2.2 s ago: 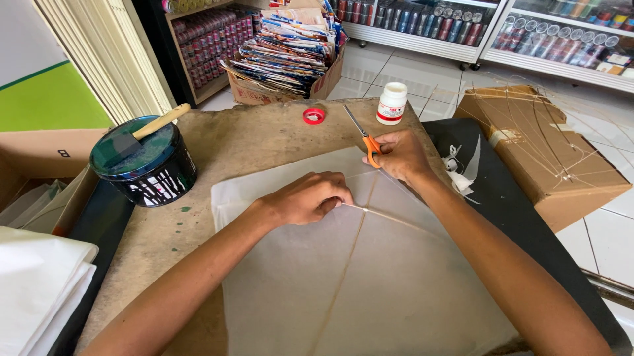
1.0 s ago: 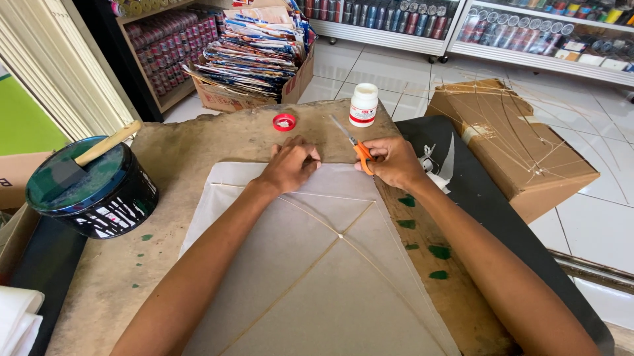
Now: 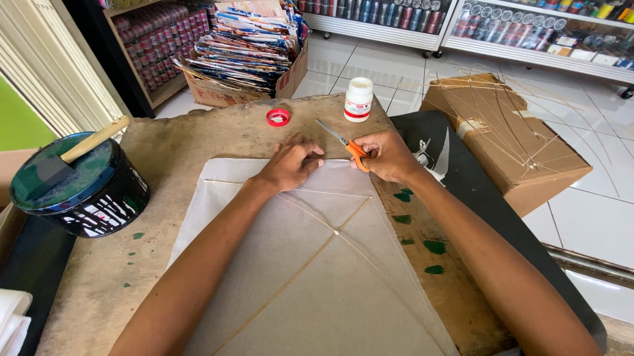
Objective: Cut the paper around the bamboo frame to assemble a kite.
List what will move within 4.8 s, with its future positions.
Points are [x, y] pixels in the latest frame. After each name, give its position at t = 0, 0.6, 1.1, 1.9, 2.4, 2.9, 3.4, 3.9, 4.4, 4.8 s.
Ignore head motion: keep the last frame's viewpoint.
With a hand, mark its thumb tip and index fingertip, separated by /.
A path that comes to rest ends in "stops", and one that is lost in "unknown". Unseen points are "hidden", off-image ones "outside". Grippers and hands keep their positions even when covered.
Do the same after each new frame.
orange-handled scissors: [347, 142] [351, 130] [355, 134] [362, 151] [356, 147] [332, 141] [327, 129] [331, 136] [327, 142] [323, 143]
white kite paper with bamboo frame: [309, 262] [305, 263] [300, 243] [296, 238] [295, 236] [300, 234] stops
left hand: [320, 163]/[321, 156] [326, 161]/[326, 157] [306, 141]/[306, 138] [304, 140]/[304, 137] [307, 142]/[306, 140] [310, 142]/[308, 139] [313, 143]/[310, 142] stops
right hand: [351, 166]/[350, 140] [349, 152]/[345, 125] [350, 157]/[351, 136] [366, 173]/[365, 154] [359, 174]/[359, 149] [334, 167]/[337, 144] [334, 157]/[340, 131] [339, 157]/[339, 139] [337, 167]/[338, 150] [335, 169]/[334, 152]

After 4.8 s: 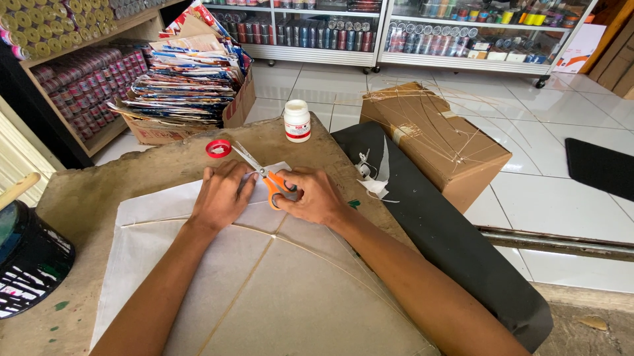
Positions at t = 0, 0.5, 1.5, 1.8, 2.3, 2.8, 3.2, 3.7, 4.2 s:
orange-handled scissors: [265, 173] [264, 173] [283, 154] [287, 152] [288, 154] [283, 160] [282, 160] [284, 160] [292, 159]
left hand: [255, 177]/[252, 176] [254, 177]/[251, 176] [252, 168]/[252, 169] [251, 168]/[250, 170] [252, 168]/[252, 168] [249, 166]/[249, 169] [239, 169]/[245, 166] [205, 182]/[206, 182] [181, 187]/[182, 186]
right hand: [280, 197]/[276, 180] [283, 196]/[278, 177] [290, 178]/[293, 151] [293, 176]/[296, 149] [294, 175]/[296, 150] [296, 178]/[294, 154] [299, 178]/[296, 154] stops

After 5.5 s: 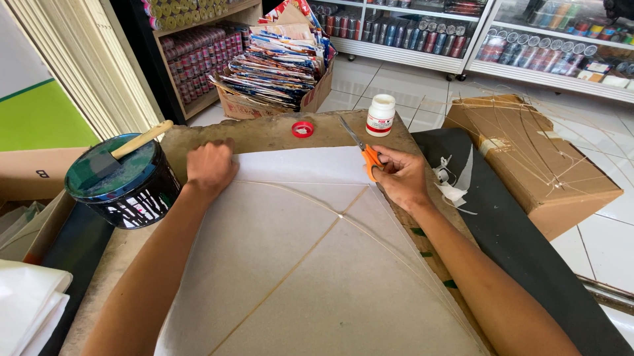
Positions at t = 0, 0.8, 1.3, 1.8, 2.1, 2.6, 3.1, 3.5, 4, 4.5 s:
white kite paper with bamboo frame: [313, 251] [312, 247] [314, 245] [315, 244] [313, 243] [313, 244] [314, 240] [321, 240] [321, 250] [326, 250]
left hand: [230, 164]/[228, 155] [342, 160]/[341, 149] [304, 172]/[303, 161] [292, 173]/[294, 157] [288, 178]/[292, 161] [285, 184]/[292, 164] [322, 171]/[320, 158] [327, 178]/[344, 164] [315, 173]/[333, 166] [275, 172]/[293, 164]

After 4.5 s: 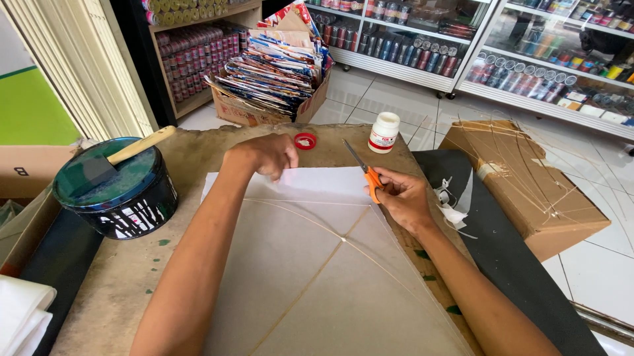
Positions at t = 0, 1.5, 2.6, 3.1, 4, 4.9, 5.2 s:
orange-handled scissors: [367, 170] [366, 169] [402, 189] [412, 201] [397, 193] stops
left hand: [273, 185]/[293, 176] [346, 184]/[352, 175] [348, 173]/[354, 168] [352, 171]/[358, 168] [354, 168]/[355, 169] [358, 165]/[363, 164] [358, 164]/[364, 163]
right hand: [371, 191]/[372, 167] [367, 190]/[375, 166] [409, 209]/[401, 196] [427, 212]/[416, 206] [412, 206]/[399, 193] stops

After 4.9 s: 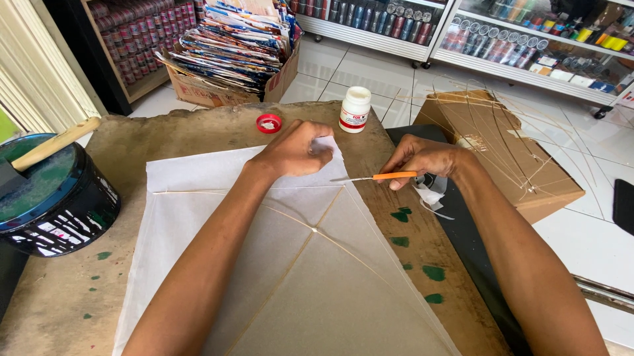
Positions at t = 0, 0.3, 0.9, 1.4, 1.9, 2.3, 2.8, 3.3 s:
left hand: [330, 152]/[336, 150] [330, 152]/[337, 150] [329, 153]/[333, 152] [329, 152]/[336, 149] [328, 152]/[335, 149] [328, 154]/[331, 155] [329, 162]/[334, 163] [330, 154]/[339, 149]

